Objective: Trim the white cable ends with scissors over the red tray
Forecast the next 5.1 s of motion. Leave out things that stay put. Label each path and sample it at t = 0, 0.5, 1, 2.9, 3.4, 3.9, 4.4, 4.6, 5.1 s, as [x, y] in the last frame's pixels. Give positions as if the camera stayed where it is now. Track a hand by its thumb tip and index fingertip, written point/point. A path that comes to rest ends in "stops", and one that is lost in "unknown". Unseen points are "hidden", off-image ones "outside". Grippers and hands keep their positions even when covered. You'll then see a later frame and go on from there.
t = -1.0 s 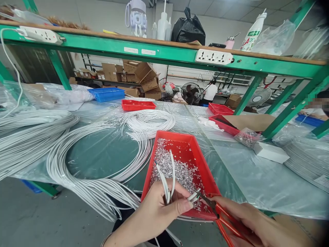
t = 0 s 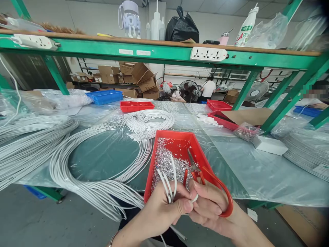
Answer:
red-handled scissors: [204, 178] [209, 175] [211, 175] hidden hidden [210, 210] [208, 186] [202, 182] [202, 180]
left hand: [191, 201]/[187, 203] [193, 195]/[184, 199] [193, 188]/[182, 194] [188, 196]/[180, 194] [188, 196]/[182, 196] [185, 199]/[188, 212] [189, 196]/[186, 212] [189, 201]/[188, 205] [192, 196]/[182, 198]
right hand: [192, 178]/[199, 201] [195, 178]/[199, 193] [196, 176]/[206, 196] unknown

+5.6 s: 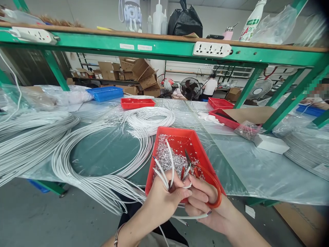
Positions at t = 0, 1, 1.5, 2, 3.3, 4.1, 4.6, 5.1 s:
red-handled scissors: [198, 175] [204, 201] [205, 199] [219, 193] [205, 158] [211, 174] [218, 190] [234, 190]
bunch of white cables: [169, 185] [166, 181] [168, 181] [168, 184] [180, 181] [175, 170] [175, 177] [174, 176]
left hand: [190, 189]/[179, 191] [186, 180]/[181, 185] [190, 182]/[182, 186] [191, 186]/[184, 187] [189, 190]/[186, 191] [192, 167]/[189, 171] [199, 179]/[190, 182] [191, 172]/[193, 183]
right hand: [189, 175]/[195, 193] [215, 231]/[203, 191] [212, 215]/[200, 186] [198, 196]/[198, 187] [195, 157]/[198, 160] unknown

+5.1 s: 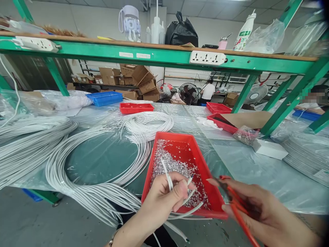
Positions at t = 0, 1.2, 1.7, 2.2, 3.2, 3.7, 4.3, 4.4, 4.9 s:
red-handled scissors: [232, 200] [233, 207] [234, 194] [210, 204] [219, 178] [217, 178] [212, 176] [210, 173] [211, 155]
bunch of white cables: [171, 185] [173, 188] [173, 187] [170, 189] [172, 188] [174, 190] [174, 184] [173, 184] [173, 178]
left hand: [188, 181]/[190, 193] [197, 191]/[190, 197] [192, 185]/[188, 190] [191, 187]/[191, 191] [192, 188]/[192, 194] [187, 187]/[190, 189] [189, 185]/[193, 198] [186, 184]/[192, 195] [184, 176]/[186, 180]
right hand: [222, 213]/[208, 191] [203, 193]/[207, 194] [210, 189]/[212, 176] [217, 230]/[213, 185] [200, 182]/[202, 166] [197, 184]/[201, 162] [195, 185]/[197, 165] [192, 181]/[195, 164] [203, 166]/[205, 150]

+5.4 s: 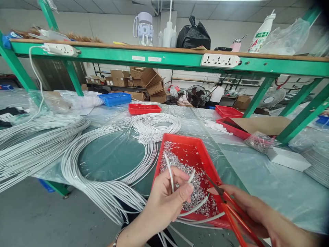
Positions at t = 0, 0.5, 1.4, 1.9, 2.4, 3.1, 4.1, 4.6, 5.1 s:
red-handled scissors: [227, 204] [218, 211] [212, 182] [214, 182] [206, 177] [214, 181] [218, 187] stops
bunch of white cables: [173, 185] [173, 192] [178, 196] [175, 190] [178, 185] [180, 188] [184, 190] [183, 189] [184, 194]
left hand: [190, 184]/[187, 181] [198, 194]/[191, 195] [193, 196]/[196, 204] [195, 188]/[190, 192] [194, 187]/[187, 191] [198, 195]/[186, 196] [199, 195]/[191, 198] [199, 196]/[191, 200] [200, 203]/[199, 207]
right hand: [237, 237]/[225, 189] [231, 232]/[210, 192] [200, 187]/[211, 206] [202, 183]/[198, 188] [195, 171]/[199, 192] [195, 191]/[201, 196] [198, 204]/[198, 197] [199, 207]/[196, 193] [196, 200]/[196, 195]

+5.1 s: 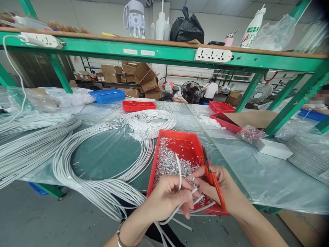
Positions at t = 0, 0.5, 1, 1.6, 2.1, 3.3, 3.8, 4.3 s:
red-handled scissors: [212, 178] [217, 156] [209, 179] [205, 190] [207, 195] [213, 169] [207, 156] [216, 168]
bunch of white cables: [180, 187] [189, 183] [178, 187] [177, 185] [171, 196] [177, 182] [181, 205] [159, 212]
left hand: [195, 194]/[195, 197] [191, 186]/[203, 195] [189, 175]/[192, 176] [186, 176]/[186, 175] [181, 181]/[183, 191] [183, 173]/[179, 179] [191, 191]/[192, 193] [173, 240]/[179, 224]
right hand: [192, 191]/[191, 187] [208, 161]/[202, 150] [203, 187]/[198, 163] [209, 199]/[198, 174] [209, 200]/[193, 180] [191, 171]/[196, 170] [203, 159]/[200, 152] [212, 168]/[209, 160]

